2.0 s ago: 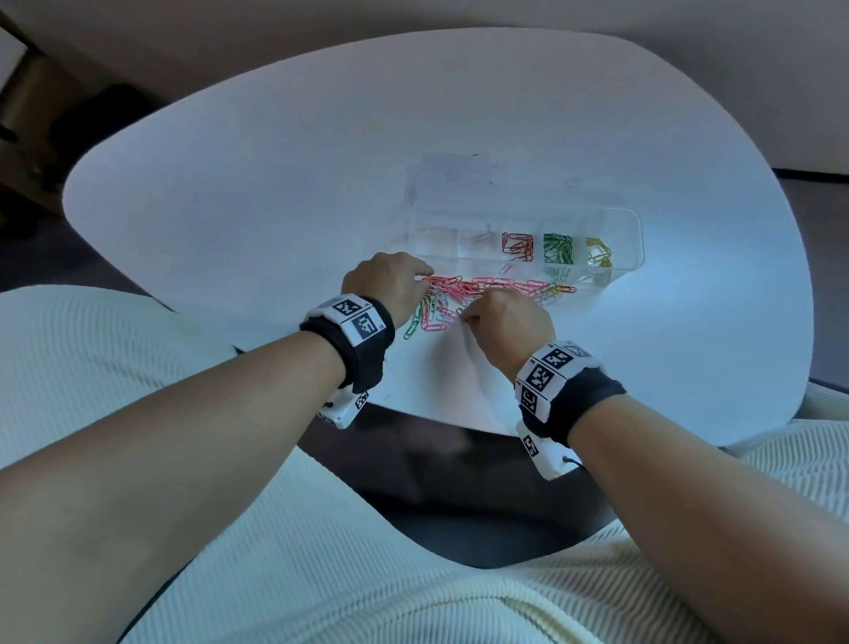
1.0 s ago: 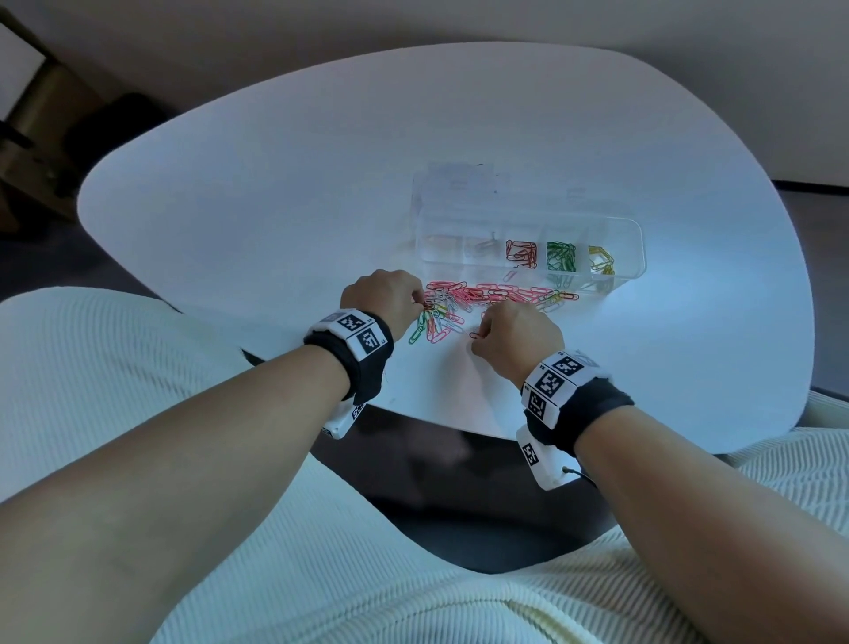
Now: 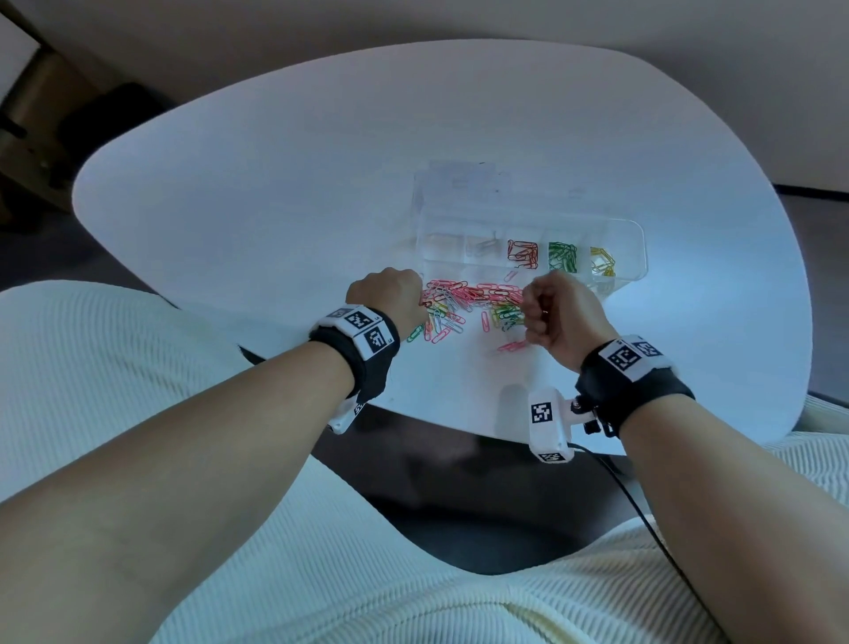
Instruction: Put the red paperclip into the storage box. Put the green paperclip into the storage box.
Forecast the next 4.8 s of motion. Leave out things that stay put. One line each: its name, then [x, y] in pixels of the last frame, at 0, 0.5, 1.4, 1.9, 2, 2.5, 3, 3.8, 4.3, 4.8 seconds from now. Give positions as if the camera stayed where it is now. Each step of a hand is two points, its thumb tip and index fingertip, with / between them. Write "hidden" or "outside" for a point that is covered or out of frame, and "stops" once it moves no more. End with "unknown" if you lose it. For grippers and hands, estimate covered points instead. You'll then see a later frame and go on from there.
left hand: [420, 306]/[414, 305] [443, 272]/[428, 281] [475, 275]/[488, 271] [511, 215]/[526, 234] [523, 207]/[531, 219] [536, 220]/[548, 225] [487, 354]/[486, 355] [500, 341]/[498, 335] [502, 336]/[497, 318] [499, 334]/[490, 337]
right hand: [534, 287]/[532, 303] [506, 313]/[501, 312] [575, 262]/[560, 265] [591, 192]/[550, 240] [604, 185]/[556, 234] [618, 182]/[591, 193] [526, 339]/[520, 336] [522, 350]/[529, 351] [544, 335]/[541, 339] [530, 316]/[541, 329]

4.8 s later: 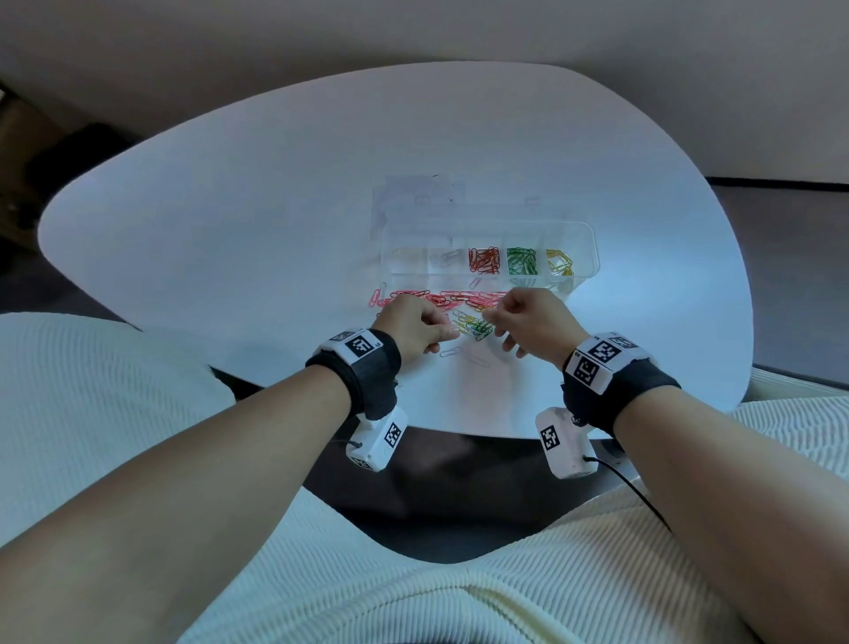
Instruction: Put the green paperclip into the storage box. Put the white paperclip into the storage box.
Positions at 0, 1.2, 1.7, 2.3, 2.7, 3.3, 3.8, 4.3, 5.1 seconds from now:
bunch of pink paperclips: hidden hidden hidden hidden hidden hidden hidden [390, 256] [408, 257]
left hand: [458, 333]/[450, 336] [376, 298]/[385, 304] [407, 336]/[411, 335] [421, 336]/[412, 339] [445, 303]/[442, 274] [450, 293]/[431, 298] [395, 226]/[414, 235] [387, 206]/[394, 224] [383, 317]/[385, 314]
right hand: [486, 313]/[498, 325] [454, 323]/[470, 323] [516, 306]/[536, 309] [521, 311]/[516, 303] [501, 326]/[503, 342] [504, 317]/[508, 334] [459, 234]/[441, 239] [415, 179]/[410, 214] [503, 329]/[509, 333]

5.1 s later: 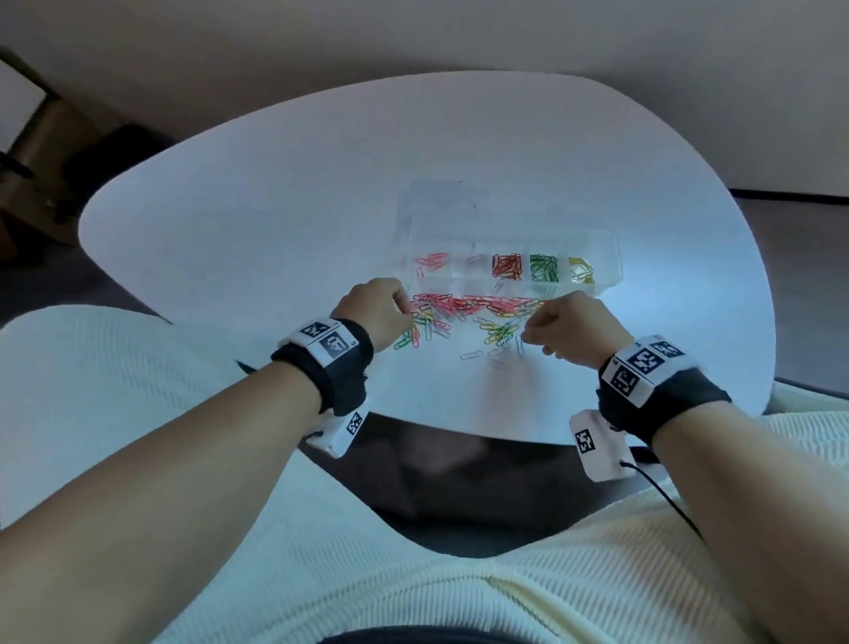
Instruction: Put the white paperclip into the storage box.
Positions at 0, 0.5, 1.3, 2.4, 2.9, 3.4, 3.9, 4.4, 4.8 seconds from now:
bunch of white paperclips: hidden hidden hidden hidden hidden [538, 287] [497, 252] [485, 256] hidden
bunch of white paperclips: hidden hidden hidden hidden hidden hidden [432, 245] [450, 251] [463, 255]
left hand: [408, 319]/[410, 316] [475, 356]/[481, 340] [458, 353]/[456, 365] [495, 371]/[503, 362] [481, 365]/[470, 361] [470, 263]/[452, 280] [444, 228]/[446, 237] [444, 235]/[451, 244] [474, 214]/[477, 232]
right hand: [525, 334]/[530, 339] [519, 346]/[523, 336] [545, 341]/[533, 345] [503, 333]/[515, 337] [524, 326]/[526, 338] [538, 292]/[555, 293] [504, 250]/[511, 253] [491, 204]/[482, 234] [522, 183]/[508, 208]

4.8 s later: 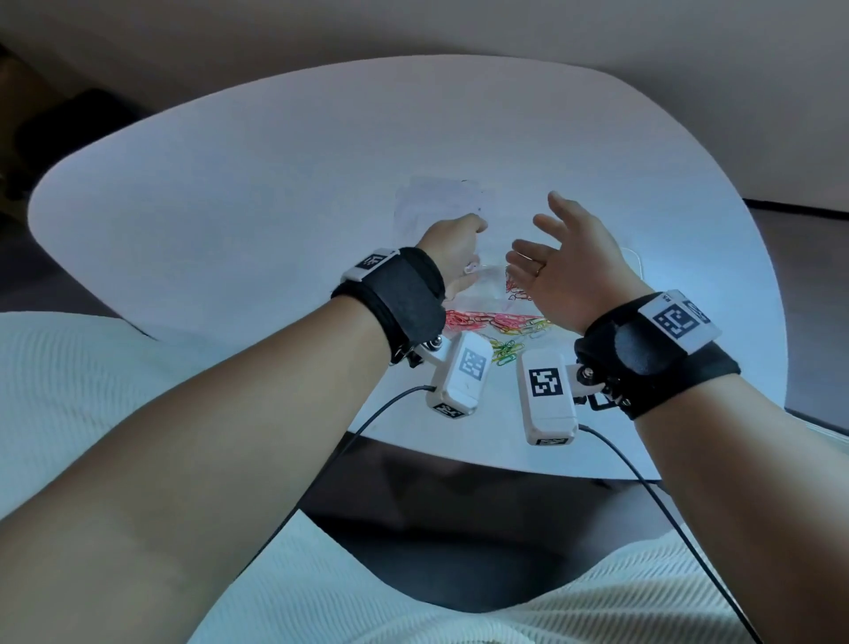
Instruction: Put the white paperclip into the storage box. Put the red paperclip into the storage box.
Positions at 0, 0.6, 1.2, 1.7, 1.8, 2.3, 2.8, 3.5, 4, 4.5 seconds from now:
left hand: [484, 225]/[486, 244] [439, 278]/[448, 282] [432, 351]/[438, 336] [433, 345]/[434, 329] [427, 344]/[431, 333] [420, 329]/[425, 326] [437, 347]/[444, 338] [438, 352]/[431, 353] [442, 362]/[427, 366] [464, 328]/[457, 361]
right hand: [542, 195]/[522, 218] [531, 302]/[518, 301] [515, 376]/[505, 378] [458, 367]/[440, 344] [461, 365]/[443, 351] [479, 356]/[482, 342] [480, 359]/[477, 357] [505, 328]/[494, 331] [471, 360]/[465, 363] [476, 366]/[478, 380]

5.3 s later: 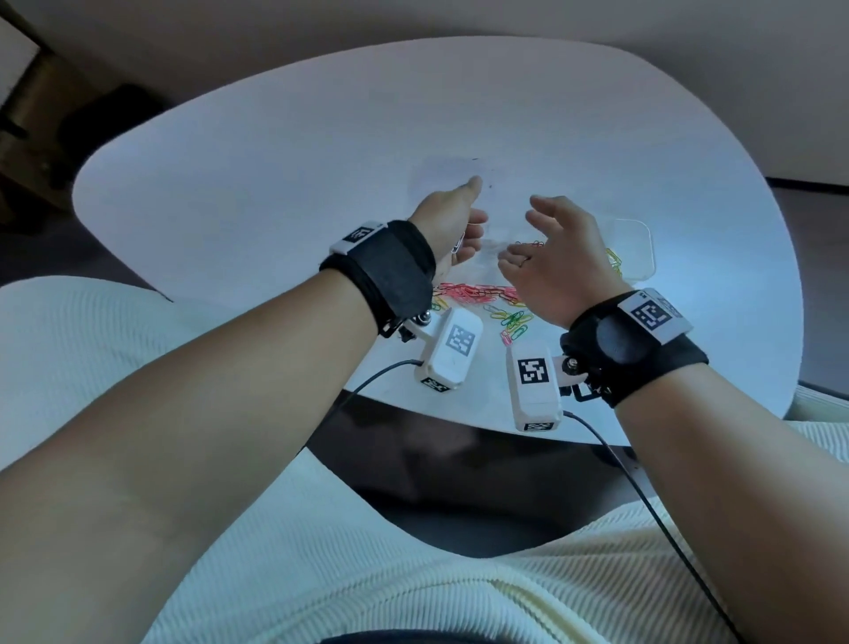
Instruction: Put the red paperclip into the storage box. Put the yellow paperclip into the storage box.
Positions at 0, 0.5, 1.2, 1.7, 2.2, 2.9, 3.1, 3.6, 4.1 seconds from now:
left hand: [474, 180]/[486, 221] [489, 190]/[486, 210] [418, 317]/[423, 318] [430, 322]/[439, 318] [425, 315]/[430, 327] [444, 328]/[465, 307] [449, 327]/[460, 323] [442, 321]/[446, 313] [443, 325]/[451, 308]
right hand: [523, 204]/[513, 213] [552, 205]/[538, 205] [508, 339]/[508, 335] [510, 342]/[500, 333] [548, 306]/[523, 307] [521, 324]/[509, 320] [511, 314]/[510, 313] [509, 336]/[521, 341] [539, 317]/[544, 332]

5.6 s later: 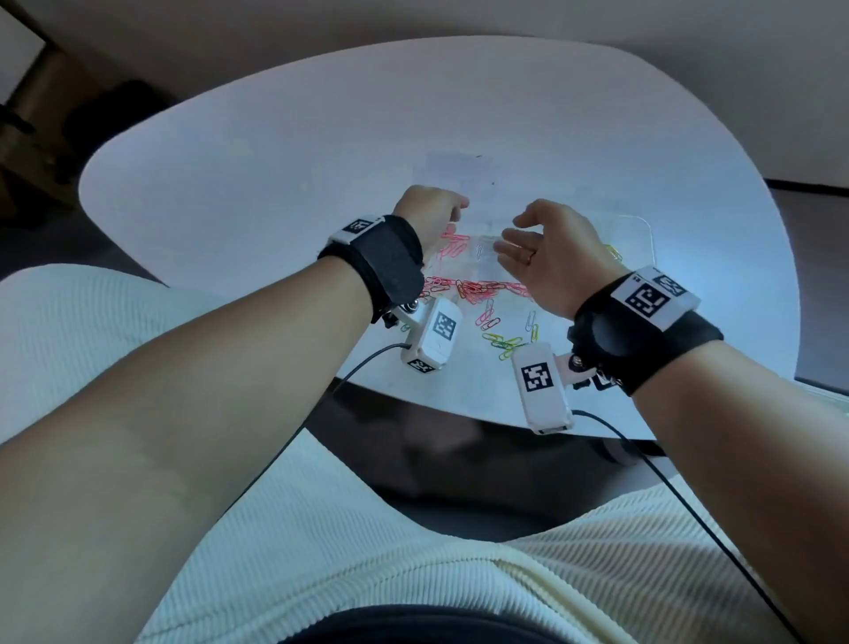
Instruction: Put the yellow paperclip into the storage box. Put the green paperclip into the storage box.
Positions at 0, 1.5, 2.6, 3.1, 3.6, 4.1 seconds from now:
left hand: [458, 212]/[466, 214] [459, 352]/[472, 337] [509, 342]/[508, 350] [496, 355]/[497, 353] [492, 355]/[484, 353] [496, 319]/[477, 347]
right hand: [515, 221]/[508, 219] [538, 332]/[539, 335] [539, 333]/[553, 337] [556, 312]/[563, 310] [513, 341]/[524, 340] [532, 313]/[536, 324]

